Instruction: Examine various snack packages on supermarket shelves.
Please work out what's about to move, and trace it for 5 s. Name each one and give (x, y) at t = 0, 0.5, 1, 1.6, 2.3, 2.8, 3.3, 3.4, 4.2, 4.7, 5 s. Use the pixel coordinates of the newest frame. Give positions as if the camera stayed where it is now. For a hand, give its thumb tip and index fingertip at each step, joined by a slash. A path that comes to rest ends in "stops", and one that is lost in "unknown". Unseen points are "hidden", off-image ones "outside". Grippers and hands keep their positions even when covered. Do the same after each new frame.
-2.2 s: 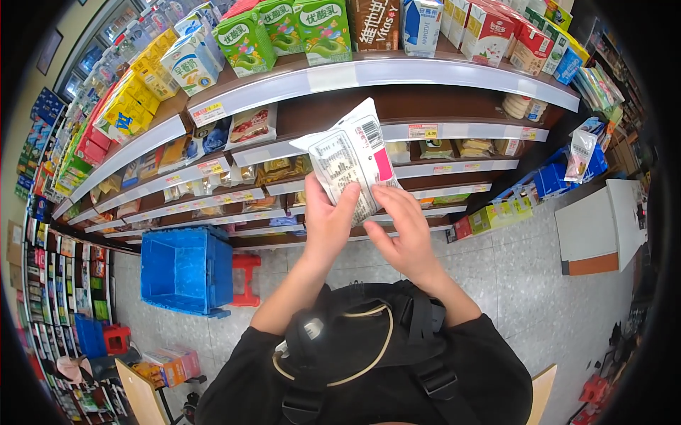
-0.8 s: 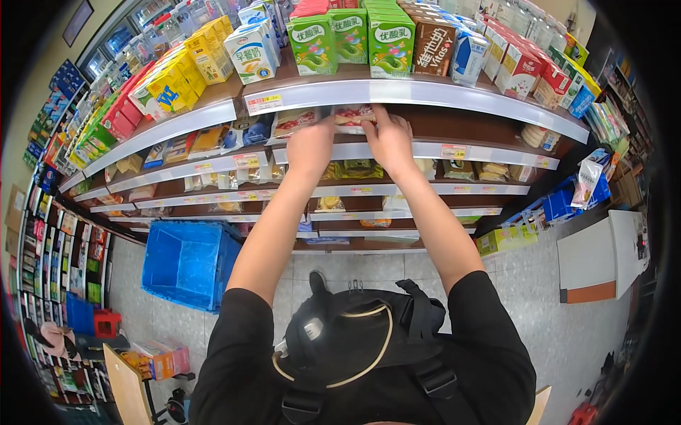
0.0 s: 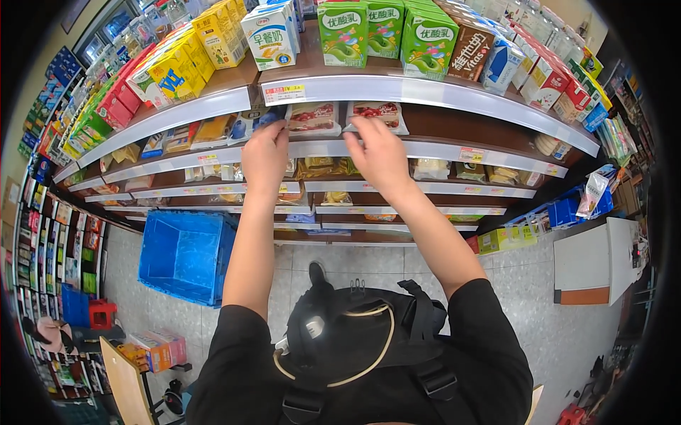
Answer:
white and red bean bread packet: (313, 118) (311, 118) (331, 158) (366, 164) (379, 163) (378, 163) (334, 206) (336, 193) (313, 123) (307, 121) (308, 120)
left hand: (285, 129)/(282, 122) (290, 136)/(288, 128) (266, 172)/(303, 158) (347, 199)/(349, 162) (388, 216)/(366, 168) (334, 196)/(330, 184) (347, 214)/(344, 186) (325, 212)/(329, 187) (304, 141)/(295, 113) (300, 132)/(292, 114) (294, 135)/(291, 117)
right hand: (351, 136)/(356, 120) (333, 124)/(336, 110) (364, 192)/(368, 152) (401, 210)/(408, 175) (401, 210)/(407, 172) (405, 180)/(400, 159) (348, 196)/(327, 198) (334, 203)/(321, 201) (327, 139)/(334, 111) (324, 132)/(325, 110) (324, 129)/(326, 109)

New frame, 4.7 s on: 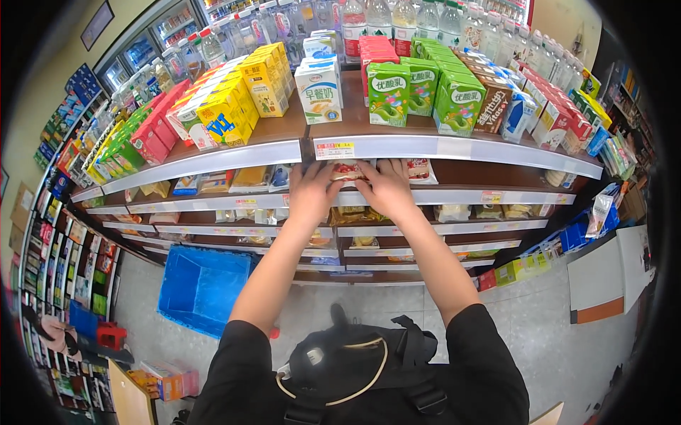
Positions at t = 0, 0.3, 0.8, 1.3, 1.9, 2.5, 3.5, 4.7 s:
blue and white blueberry cake packet: (280, 176) (280, 176) (280, 176) (294, 179) (282, 211) (278, 240) (289, 236) (301, 187)
left hand: (338, 182)/(331, 164) (332, 184)/(329, 167) (289, 186)/(283, 173) (283, 192)/(279, 176) (270, 220)/(283, 213) (280, 231)/(302, 224) (288, 250)/(273, 225) (285, 215)/(275, 194)
right hand: (361, 182)/(362, 161) (362, 179)/(362, 160) (361, 178)/(368, 159) (318, 184)/(314, 167) (308, 233)/(304, 219) (285, 299)/(295, 260) (313, 280)/(317, 257) (322, 207)/(330, 187)

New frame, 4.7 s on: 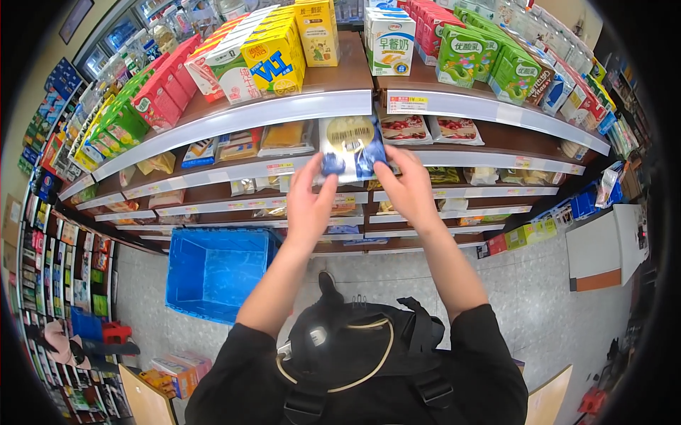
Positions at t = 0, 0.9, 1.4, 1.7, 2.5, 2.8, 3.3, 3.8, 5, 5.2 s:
blue and white blueberry cake packet: (351, 147) (338, 133) (341, 131) (347, 130) stops
yellow bread packet with white and blue top: (286, 136) (286, 136) (290, 135) (293, 137) (327, 190) (333, 231) (377, 235) (347, 201) (265, 135) (268, 136)
left hand: (332, 179)/(318, 156) (290, 144)/(286, 134) (276, 143)/(276, 139) (273, 145)/(272, 142) (294, 206)/(298, 194) (337, 220)/(352, 203) (361, 243)/(369, 213) (340, 208)/(325, 186) (267, 145)/(265, 133) (268, 148)/(268, 141)
right hand: (379, 168)/(384, 146) (366, 140)/(358, 124) (369, 142)/(365, 128) (360, 158)/(363, 137) (352, 207)/(354, 167) (358, 223)/(344, 205) (382, 236)/(400, 207) (380, 234)/(385, 211) (297, 147)/(308, 122) (303, 144)/(308, 123)

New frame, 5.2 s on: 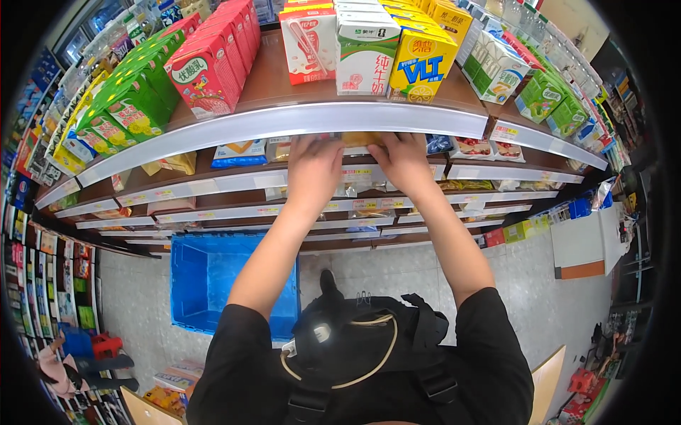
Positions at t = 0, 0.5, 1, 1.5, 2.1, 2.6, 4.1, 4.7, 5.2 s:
yellow bread packet with white and blue top: (360, 140) (363, 143) (374, 143) stops
clear strawberry sandwich packet: (280, 149) (300, 145) (307, 159) (356, 218) (380, 198) (328, 187) (299, 148) (298, 148) (304, 147)
white sandwich packet with blue edge: (239, 153) (239, 153) (239, 153) (239, 153) (239, 153) (239, 153) (246, 152) (240, 150) (218, 163)
left hand: (338, 151)/(340, 142) (286, 155)/(285, 147) (281, 171)/(280, 169) (315, 212)/(317, 208) (338, 209)/(353, 192) (304, 193)/(303, 175) (238, 156)/(232, 152) (222, 150)/(214, 141) (195, 173)/(183, 158)
right hand: (373, 148)/(380, 126) (374, 148)/(380, 131) (374, 148)/(381, 129) (376, 232)/(383, 194) (410, 186)/(404, 161) (397, 193)/(385, 167) (322, 153)/(322, 152) (321, 154)/(323, 153) (320, 161)/(322, 151)

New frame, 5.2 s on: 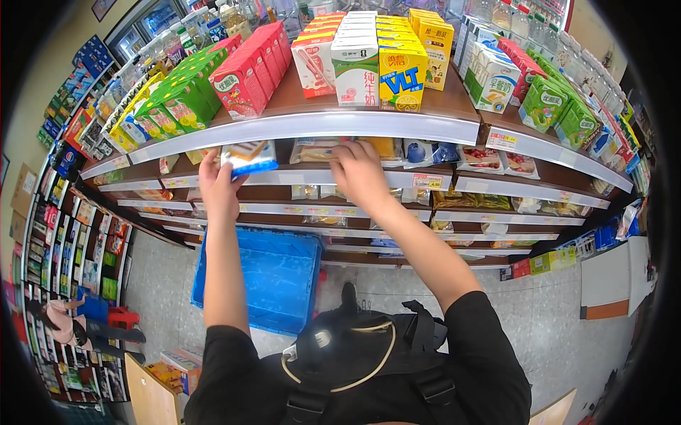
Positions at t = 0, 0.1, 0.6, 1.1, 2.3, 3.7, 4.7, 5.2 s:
white sandwich packet with blue edge: (249, 157) (251, 167) (372, 245) (371, 214) (332, 208) (266, 153) (271, 148) (271, 148)
left hand: (230, 164)/(222, 151) (231, 183)/(222, 168) (331, 251)/(331, 232) (323, 239)/(343, 229) (328, 225)/(312, 208) (259, 159)/(253, 151) (367, 227)/(365, 215) (395, 203)/(393, 192)
right hand: (334, 164)/(336, 156) (332, 176)/(335, 161) (364, 220)/(363, 181) (394, 216)/(386, 204) (381, 227)/(381, 211) (287, 162)/(283, 149) (421, 197)/(426, 190) (426, 192)/(422, 192)

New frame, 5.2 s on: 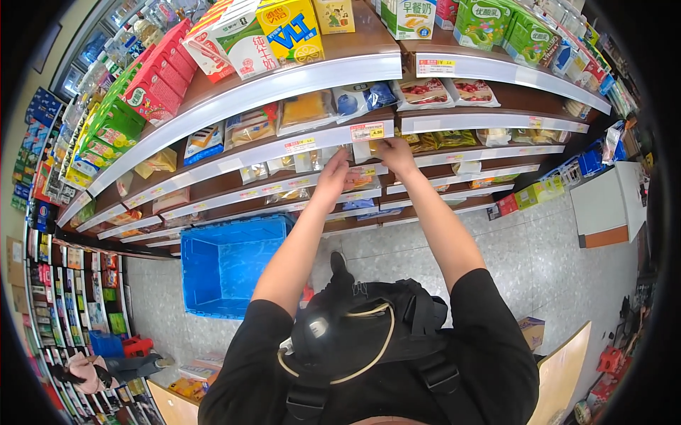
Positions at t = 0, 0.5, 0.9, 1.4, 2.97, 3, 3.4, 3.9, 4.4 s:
narrow clear and white cake packet: (364, 150) (355, 191) (356, 196) (366, 182) (371, 203) (372, 204) (373, 186) (367, 149) (362, 150)
left hand: (346, 162)/(344, 152) (347, 179)/(374, 175) (341, 179)/(368, 172) (337, 182)/(363, 174) (358, 203)/(369, 195) (358, 203)/(367, 195) (372, 191)/(367, 176) (363, 154)/(357, 136) (357, 163)/(355, 150)
right hand: (379, 143)/(376, 144) (384, 206)/(374, 197) (392, 214)/(398, 197) (366, 236)/(364, 208) (398, 206)/(388, 201) (401, 205)/(390, 200) (389, 204)/(391, 192) (377, 139)/(380, 138) (376, 148)/(379, 138)

